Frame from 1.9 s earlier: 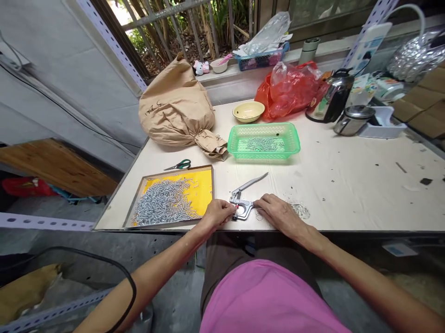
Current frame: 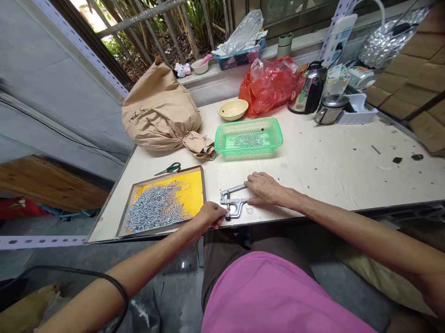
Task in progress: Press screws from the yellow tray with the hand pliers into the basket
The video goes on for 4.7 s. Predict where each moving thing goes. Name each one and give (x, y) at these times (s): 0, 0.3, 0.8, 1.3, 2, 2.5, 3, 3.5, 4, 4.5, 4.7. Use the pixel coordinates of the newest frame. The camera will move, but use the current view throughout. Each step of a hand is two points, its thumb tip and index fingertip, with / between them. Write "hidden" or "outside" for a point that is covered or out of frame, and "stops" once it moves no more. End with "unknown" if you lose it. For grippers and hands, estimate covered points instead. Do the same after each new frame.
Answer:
silver hand pliers: (238, 200) (243, 196) (246, 194) (235, 194) (234, 187) (248, 197) (244, 205) stops
left hand: (230, 210)/(225, 218) (243, 207)/(242, 193) (246, 197)/(243, 195) (258, 209)/(258, 197) (273, 223)/(265, 198) (244, 206)/(244, 197) (210, 222)/(201, 213) (208, 221)/(202, 222) (200, 226)/(200, 224) (194, 227)/(195, 225) (194, 227)/(196, 224)
right hand: (249, 202)/(249, 190) (251, 205)/(248, 191) (250, 195)/(251, 193) (251, 179)/(252, 180) (229, 208)/(227, 210) (220, 153)/(219, 154) (193, 186)/(198, 183) (191, 199)/(198, 194) (189, 207)/(197, 200) (187, 213)/(192, 205) (182, 213)/(188, 206)

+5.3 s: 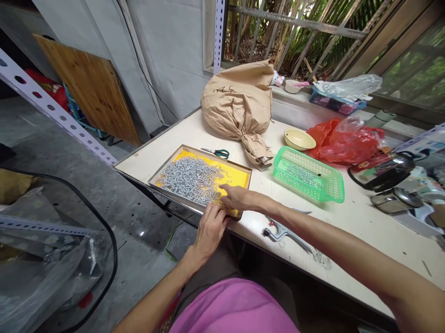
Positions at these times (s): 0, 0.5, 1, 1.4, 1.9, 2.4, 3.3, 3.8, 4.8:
silver hand pliers: (283, 230) (283, 230) (283, 230) (283, 230) (283, 230) (283, 230) (283, 230) (284, 227) (278, 219)
left hand: (227, 217)/(231, 216) (227, 217)/(230, 215) (226, 217)/(229, 216) (227, 218)/(230, 216) (226, 217)/(230, 213) (226, 205)/(227, 205) (233, 186)/(234, 188) (231, 198)/(231, 200) (279, 219)/(272, 219)
right hand: (224, 196)/(223, 188) (223, 191)/(223, 176) (222, 200)/(222, 199) (226, 205)/(229, 207) (220, 202)/(225, 202) (244, 171)/(243, 176) (310, 228)/(302, 225) (307, 235)/(300, 232) (301, 231)/(292, 226)

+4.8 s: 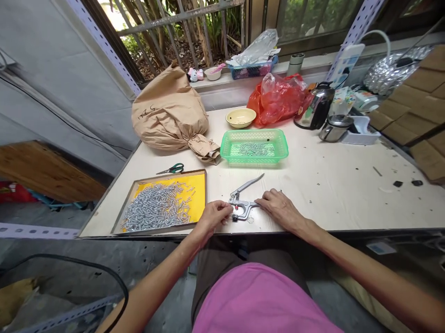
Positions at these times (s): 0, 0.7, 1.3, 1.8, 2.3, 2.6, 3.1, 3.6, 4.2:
small silver screw: (232, 208) (236, 214) (236, 215) (237, 215) (236, 217) (236, 218) (236, 221) hidden hidden
left hand: (235, 208)/(231, 210) (238, 212)/(235, 218) (238, 213)/(235, 218) (238, 213)/(235, 220) (237, 216)/(235, 222) (238, 217)/(235, 223) (240, 219)/(235, 226) (245, 218)/(242, 209) (252, 207)/(248, 201)
right hand: (264, 205)/(257, 204) (265, 207)/(258, 206) (262, 214)/(252, 184) (259, 211)/(254, 188) (259, 214)/(253, 187) (260, 215)/(253, 184) (261, 215)/(253, 193) (260, 214)/(252, 197) (256, 205)/(256, 199)

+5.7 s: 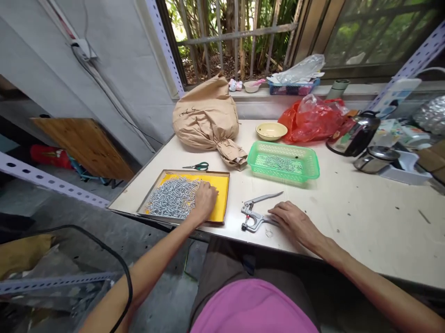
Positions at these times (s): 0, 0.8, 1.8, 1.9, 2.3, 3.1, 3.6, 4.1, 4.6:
silver hand pliers: (258, 216) (258, 206) (257, 216) (258, 218) (259, 216) (259, 215) (259, 216) (261, 219) (257, 220)
small silver screw: hidden hidden (237, 206) (242, 210) (247, 219) (247, 222) (246, 224) (248, 229) (246, 229)
left hand: (217, 191)/(216, 193) (211, 193)/(213, 196) (235, 204)/(234, 207) (242, 211)/(241, 213) (250, 216)/(244, 221) (253, 221)/(246, 227) (251, 224)/(247, 229) (255, 227)/(248, 232) (254, 228)/(247, 234)
right hand: (274, 215)/(269, 216) (248, 221)/(247, 225) (274, 218)/(270, 213) (274, 225)/(272, 224) (275, 222)/(275, 224) (276, 221)/(276, 225) (278, 221)/(276, 224) (273, 225)/(271, 202) (271, 227)/(266, 197)

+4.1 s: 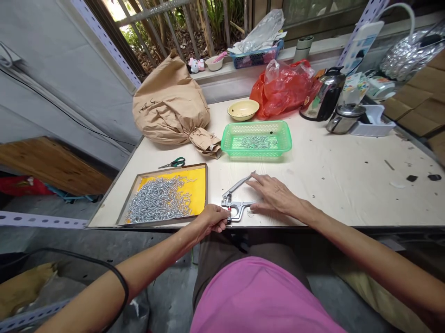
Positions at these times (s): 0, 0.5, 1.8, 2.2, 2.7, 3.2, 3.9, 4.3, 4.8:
silver hand pliers: (240, 203) (238, 205) (242, 202) (248, 198) (245, 199) (235, 210) (231, 197) (232, 193) (233, 190)
left hand: (235, 213)/(229, 219) (234, 214)/(228, 221) (244, 212)/(242, 194) (248, 205)/(246, 195) (250, 208)/(246, 194) (192, 183)/(193, 186) (188, 180)/(190, 184) (178, 183)/(181, 185) unknown
right hand: (252, 207)/(247, 185) (251, 209)/(244, 181) (251, 208)/(249, 194) (255, 204)/(256, 195) (254, 202)/(249, 192) (248, 212)/(242, 205) (229, 213)/(224, 209) (233, 217)/(230, 216) unknown

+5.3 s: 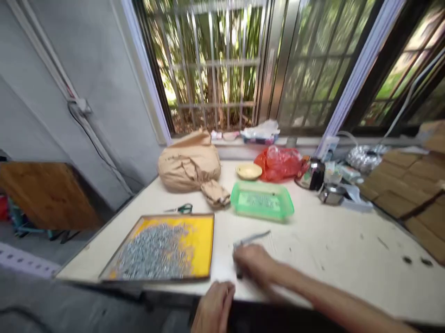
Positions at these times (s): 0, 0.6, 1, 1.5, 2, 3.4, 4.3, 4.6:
silver hand pliers: (247, 243) (255, 255) (256, 253) (257, 253) (257, 254) (252, 254) (254, 255) (255, 255)
right hand: (239, 262)/(239, 265) (272, 193)/(269, 188) (267, 259)/(263, 258) (270, 257)/(267, 259) (270, 258)/(267, 260) (263, 229)/(262, 233) stops

